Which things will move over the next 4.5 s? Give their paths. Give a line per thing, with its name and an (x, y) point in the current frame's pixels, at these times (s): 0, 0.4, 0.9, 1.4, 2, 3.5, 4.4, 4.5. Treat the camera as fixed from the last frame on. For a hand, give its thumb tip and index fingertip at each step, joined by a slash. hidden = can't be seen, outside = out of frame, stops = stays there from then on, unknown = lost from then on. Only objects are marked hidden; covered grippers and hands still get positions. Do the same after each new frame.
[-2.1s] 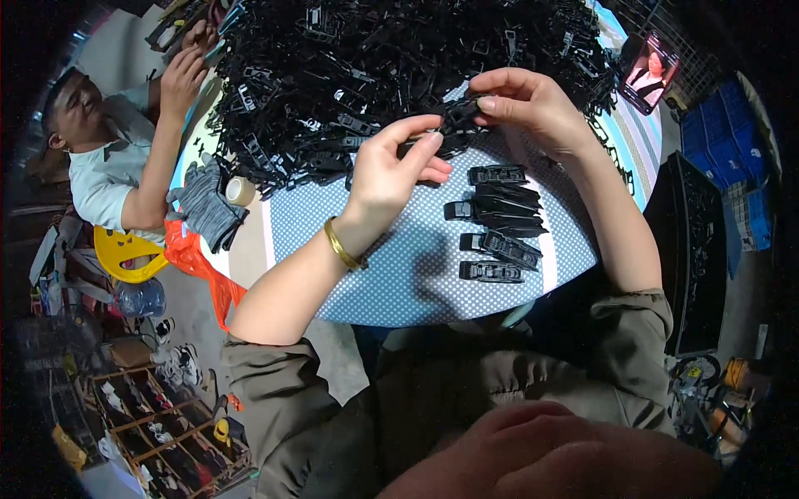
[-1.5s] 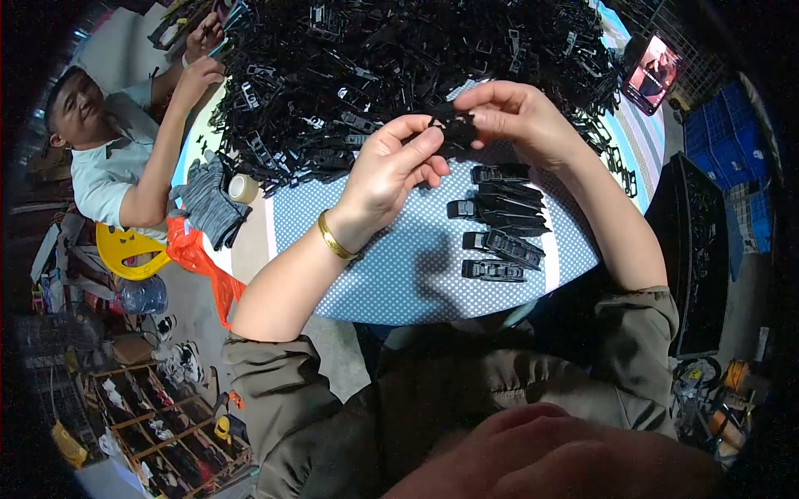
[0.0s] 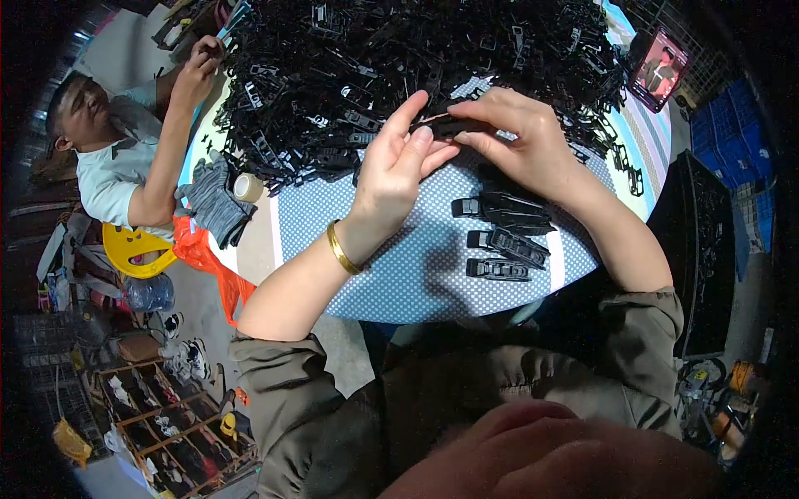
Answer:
black plastic buckle: (447, 126) (438, 134) (451, 128) (477, 160) (481, 165) (437, 124) (523, 178) (523, 178)
left hand: (421, 129)/(421, 96) (431, 138)/(426, 104) (429, 127)/(428, 106) (467, 162)/(481, 137) (472, 165)/(487, 147) (433, 131)/(427, 90) (488, 190)/(497, 150) (476, 167)/(479, 131)
right hand: (468, 135)/(454, 107) (458, 142)/(443, 117) (519, 49)/(505, 43) (477, 52)/(470, 38) (463, 125)/(463, 110) (445, 134)/(433, 112) (492, 109)/(486, 95) (492, 107)/(486, 94)

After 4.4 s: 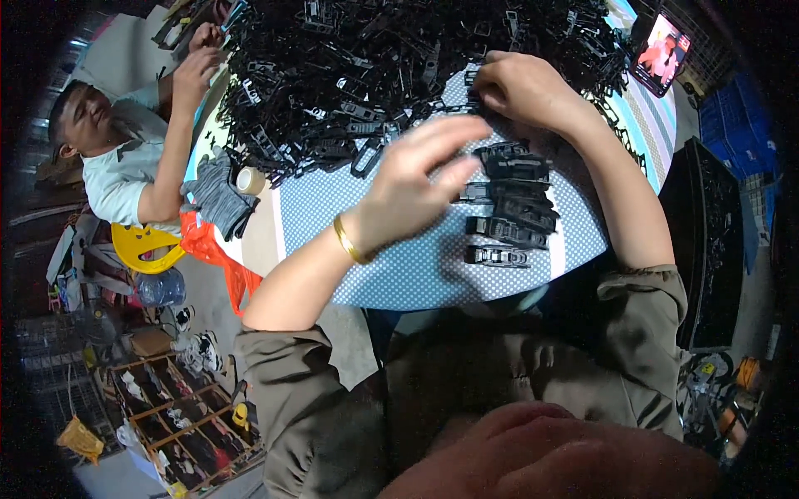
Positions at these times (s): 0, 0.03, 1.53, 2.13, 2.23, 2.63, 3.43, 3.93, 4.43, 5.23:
black plastic buckle: hidden hidden (402, 93) (424, 97) (424, 102) (421, 104) (339, 60) (348, 62) (427, 91) (418, 87)
left hand: (480, 176)/(488, 136) (468, 153)/(470, 118) (421, 98)/(424, 75) (406, 91)/(425, 84) (409, 93)/(429, 86) (410, 96)/(428, 88) (314, 60)/(328, 48) (325, 61)/(338, 49) (394, 85)/(413, 76) (393, 85)/(408, 72)
right hand: (487, 95)/(481, 81) (487, 94)/(481, 80) (446, 101)/(425, 74) (452, 105)/(440, 91) (453, 110)/(441, 95) (458, 115)/(440, 100) (431, 112)/(406, 99) (432, 90)/(414, 76) (465, 65)/(443, 49) (445, 95)/(427, 71)

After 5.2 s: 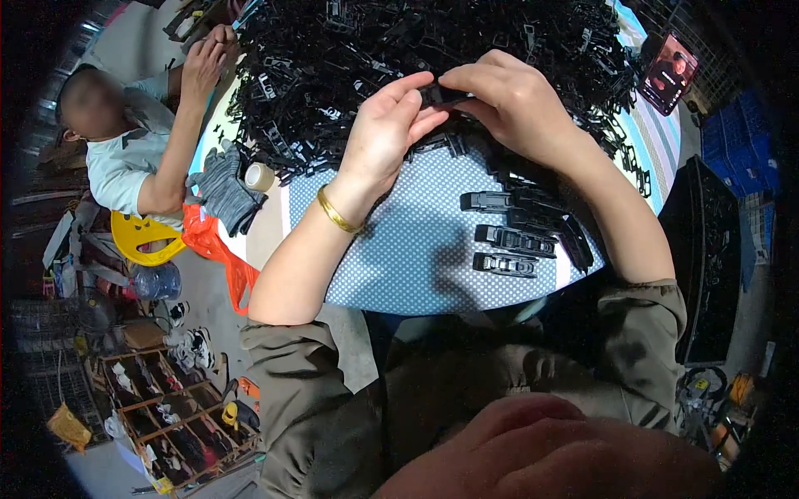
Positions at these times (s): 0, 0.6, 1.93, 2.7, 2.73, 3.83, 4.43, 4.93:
black plastic buckle: (443, 94) (436, 98) (546, 203) stops
black plastic buckle: hidden hidden (448, 106) (447, 89) (447, 89) (443, 108) (485, 155) (516, 219)
left hand: (413, 90)/(428, 78) (431, 96)/(427, 70) (443, 120)/(442, 94) (442, 100)/(439, 75) (442, 100)/(439, 76) (452, 109)/(451, 85) (493, 161)/(508, 131) (500, 225)/(529, 203)
right hand: (464, 103)/(449, 79) (451, 112)/(436, 76) (500, 84)/(474, 70) (480, 89)/(473, 74) (479, 91)/(473, 76) (475, 110)/(465, 94) (484, 112)/(480, 96) (689, 327)/(531, 376)

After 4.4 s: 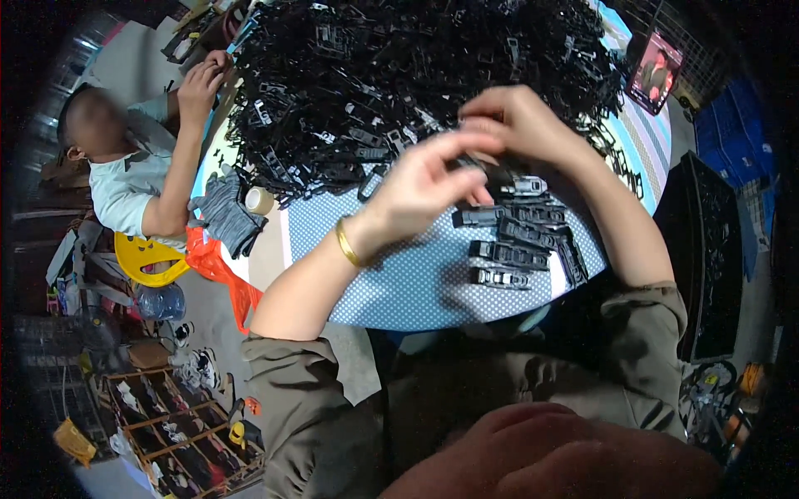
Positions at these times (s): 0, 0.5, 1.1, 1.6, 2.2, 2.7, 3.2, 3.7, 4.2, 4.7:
black plastic buckle: (472, 171) (507, 235) (497, 216) (494, 198) (479, 165) (472, 139) (439, 113) (444, 113) (439, 114) (434, 123)
left hand: (480, 177)/(494, 145) (491, 238)/(517, 215) (491, 223)/(517, 198) (492, 212)/(511, 182) (476, 165)/(485, 154) (450, 139)/(459, 124) (407, 119)/(422, 103) (416, 121)/(431, 105) (416, 119)/(427, 102) (435, 126)/(433, 98)
right hand: (472, 128)/(468, 112) (665, 331)/(503, 384) (613, 364)/(557, 372) (588, 321)/(548, 313) (466, 41)/(461, 34) (481, 61)/(483, 49) (465, 110)/(440, 68) (458, 107)/(447, 86) (453, 111)/(453, 97) (451, 125)/(452, 111)

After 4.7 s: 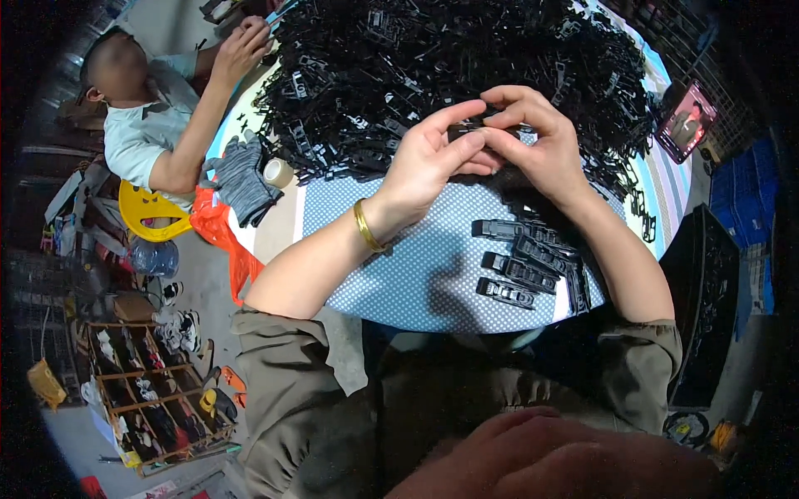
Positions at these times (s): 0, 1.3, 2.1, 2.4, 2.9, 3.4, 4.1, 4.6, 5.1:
black plastic buckle: (472, 128) (524, 229) (537, 279) stops
black plastic buckle frame: hidden hidden hidden hidden (527, 94) (506, 103) (501, 112) hidden hidden
left hand: (474, 132)/(475, 104) (520, 239)/(532, 220) (451, 62)/(443, 32) (450, 53)/(469, 28) (474, 63)/(478, 48) (476, 137)/(460, 117) (472, 130)/(470, 105) (468, 132)/(467, 101) (471, 120)/(478, 97)
right hand: (489, 134)/(492, 120) (518, 118)/(522, 109) (527, 133)/(531, 128) (535, 128)/(534, 119) (530, 87)/(522, 74) (501, 116)/(492, 80) (497, 118)/(492, 92) (494, 127)/(493, 103) (490, 131)/(482, 103)

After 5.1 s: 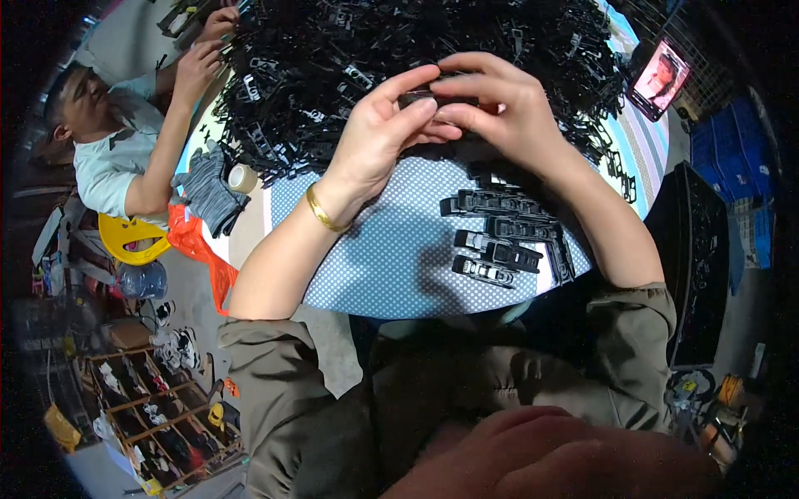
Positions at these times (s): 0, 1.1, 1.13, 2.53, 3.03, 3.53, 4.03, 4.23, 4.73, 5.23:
black plastic buckle: (431, 100) (476, 138) (475, 138) (455, 107) (446, 113) (459, 112) (530, 182) (553, 209) stops
left hand: (428, 101)/(435, 76) (455, 132)/(469, 117) (455, 132)/(469, 117) (418, 105)/(442, 95) (432, 111)/(437, 90) (447, 126)/(452, 81) (483, 209)/(507, 178) (460, 147)/(469, 126) (409, 99)/(414, 76) (403, 75)/(411, 60)
right hand: (450, 110)/(438, 82) (471, 27)/(462, 15) (457, 17)/(448, 6) (463, 121)/(454, 91) (451, 124)/(443, 94) (484, 86)/(463, 83) (417, 50)/(391, 30) (447, 41)/(430, 28) (506, 103)/(501, 91) (494, 143)/(490, 121)

